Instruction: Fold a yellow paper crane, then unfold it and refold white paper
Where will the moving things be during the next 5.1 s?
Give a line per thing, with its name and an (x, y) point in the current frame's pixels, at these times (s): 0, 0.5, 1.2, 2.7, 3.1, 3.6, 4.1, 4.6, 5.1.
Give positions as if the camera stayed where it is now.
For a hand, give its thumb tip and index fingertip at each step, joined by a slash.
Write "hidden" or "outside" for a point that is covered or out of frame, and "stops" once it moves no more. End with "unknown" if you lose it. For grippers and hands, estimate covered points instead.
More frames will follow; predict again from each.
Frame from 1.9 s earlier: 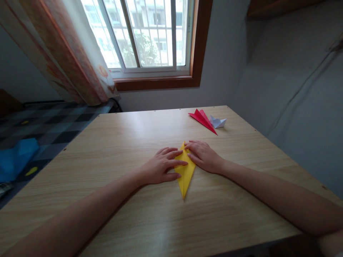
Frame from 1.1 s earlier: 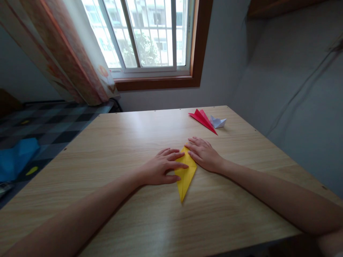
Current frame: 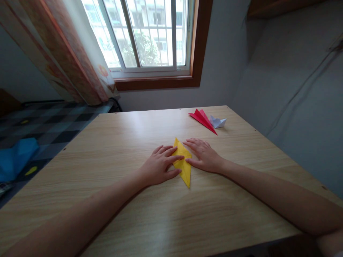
yellow folded origami paper: (182, 161) (180, 158) (179, 157) (179, 151) (180, 152) (182, 152) (181, 149) (181, 151) (181, 152)
left hand: (180, 172)/(184, 159) (179, 171)/(181, 156) (180, 171)/(179, 153) (178, 168)/(178, 160) (177, 167)/(180, 158) (174, 167)/(183, 158) (171, 162)/(180, 154) (175, 162)/(180, 155) (175, 162)/(180, 157)
right hand: (186, 160)/(183, 144) (186, 169)/(179, 148) (188, 164)/(180, 144) (192, 156)/(185, 156) (190, 155)/(183, 151) (193, 152)/(186, 146) (194, 152)/(187, 148) (192, 156)/(185, 152) (190, 156)/(185, 152)

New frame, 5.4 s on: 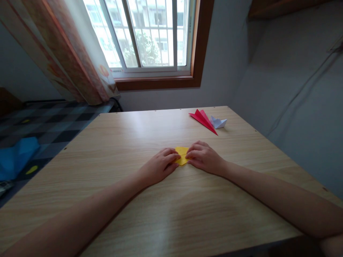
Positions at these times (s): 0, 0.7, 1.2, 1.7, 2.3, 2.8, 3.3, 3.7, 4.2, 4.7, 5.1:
left hand: (178, 164)/(182, 161) (174, 162)/(180, 159) (175, 163)/(184, 163) (175, 163)/(184, 163) (174, 163)/(183, 163) (175, 163)/(184, 164) (175, 163)/(184, 163) (174, 163)/(181, 157) (174, 162)/(178, 159) (174, 162)/(177, 156) (173, 161)/(180, 154)
right hand: (188, 161)/(187, 160) (189, 159)/(187, 161) (192, 158)/(186, 162) (192, 159)/(186, 165) (196, 156)/(194, 164) (190, 155)/(185, 147) (189, 157)/(183, 149) (189, 157)/(184, 149) (190, 157)/(184, 151) (191, 157)/(186, 153) (190, 157)/(186, 154)

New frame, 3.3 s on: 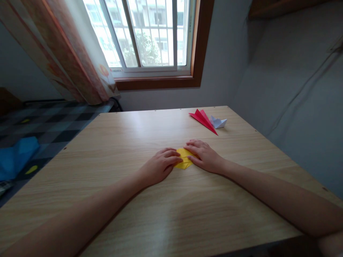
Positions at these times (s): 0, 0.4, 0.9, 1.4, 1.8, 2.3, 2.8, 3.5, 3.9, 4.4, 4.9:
left hand: (175, 163)/(184, 163) (174, 162)/(181, 156) (174, 162)/(178, 159) (174, 161)/(177, 156) (173, 161)/(181, 154) (174, 162)/(180, 158) (173, 162)/(177, 158) (173, 162)/(179, 154) (175, 163)/(182, 159) (176, 163)/(177, 161) (176, 162)/(177, 160)
right hand: (189, 157)/(183, 149) (189, 156)/(184, 149) (190, 157)/(184, 151) (191, 157)/(186, 153) (190, 157)/(186, 154) (191, 156)/(183, 154) (190, 157)/(183, 156) (190, 157)/(183, 156) (190, 156)/(184, 155) (191, 156)/(190, 156) (191, 155)/(193, 153)

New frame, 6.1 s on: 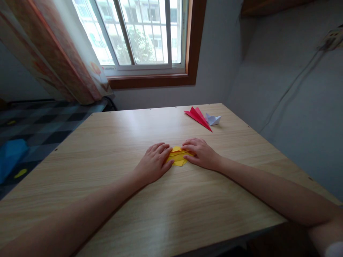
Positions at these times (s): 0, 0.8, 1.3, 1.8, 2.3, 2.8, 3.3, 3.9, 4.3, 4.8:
left hand: (172, 161)/(173, 150) (172, 161)/(173, 153) (172, 160)/(173, 150) (174, 164)/(174, 152) (174, 164)/(173, 155) (174, 164)/(172, 156) (173, 162)/(170, 147) (172, 161)/(167, 160) (173, 161)/(169, 160) (175, 162)/(172, 155)
right hand: (184, 157)/(181, 150) (185, 159)/(180, 158) (185, 160)/(182, 159) (185, 162)/(184, 164) (186, 162)/(185, 162) (186, 156)/(182, 155) (186, 155)/(186, 156) (187, 155)/(185, 154) (183, 158)/(180, 149) (185, 160)/(189, 161)

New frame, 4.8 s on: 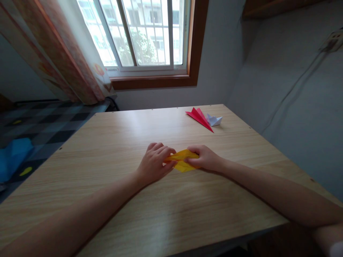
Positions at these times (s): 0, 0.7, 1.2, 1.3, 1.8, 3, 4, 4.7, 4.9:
yellow folded origami paper: (182, 159) (183, 150) (182, 157) (181, 157) (180, 153) stops
left hand: (176, 161)/(174, 155) (173, 156)/(172, 139) (177, 165)/(183, 161) (177, 164)/(182, 162) (175, 162)/(178, 161) (174, 160)/(175, 160) (175, 160)/(178, 161) (175, 162)/(183, 161) (175, 162)/(183, 161)
right hand: (186, 160)/(190, 161) (190, 153)/(188, 153) (185, 161)/(184, 162) (185, 162)/(183, 162) (186, 161)/(184, 160) (189, 156)/(185, 159) (190, 156)/(183, 159) (187, 153)/(182, 147) (187, 153)/(182, 147)

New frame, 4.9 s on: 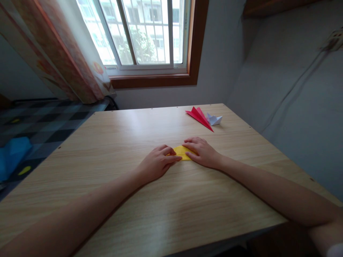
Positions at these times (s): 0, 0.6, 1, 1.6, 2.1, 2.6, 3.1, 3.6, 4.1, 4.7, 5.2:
right hand: (187, 153)/(182, 147) (188, 153)/(181, 148) (188, 153)/(183, 151) (188, 153)/(183, 154) (187, 153)/(184, 155) (188, 153)/(184, 155) (188, 153)/(180, 152) (188, 153)/(182, 152) (190, 152)/(184, 153) (191, 151)/(187, 154) (192, 149)/(191, 153)

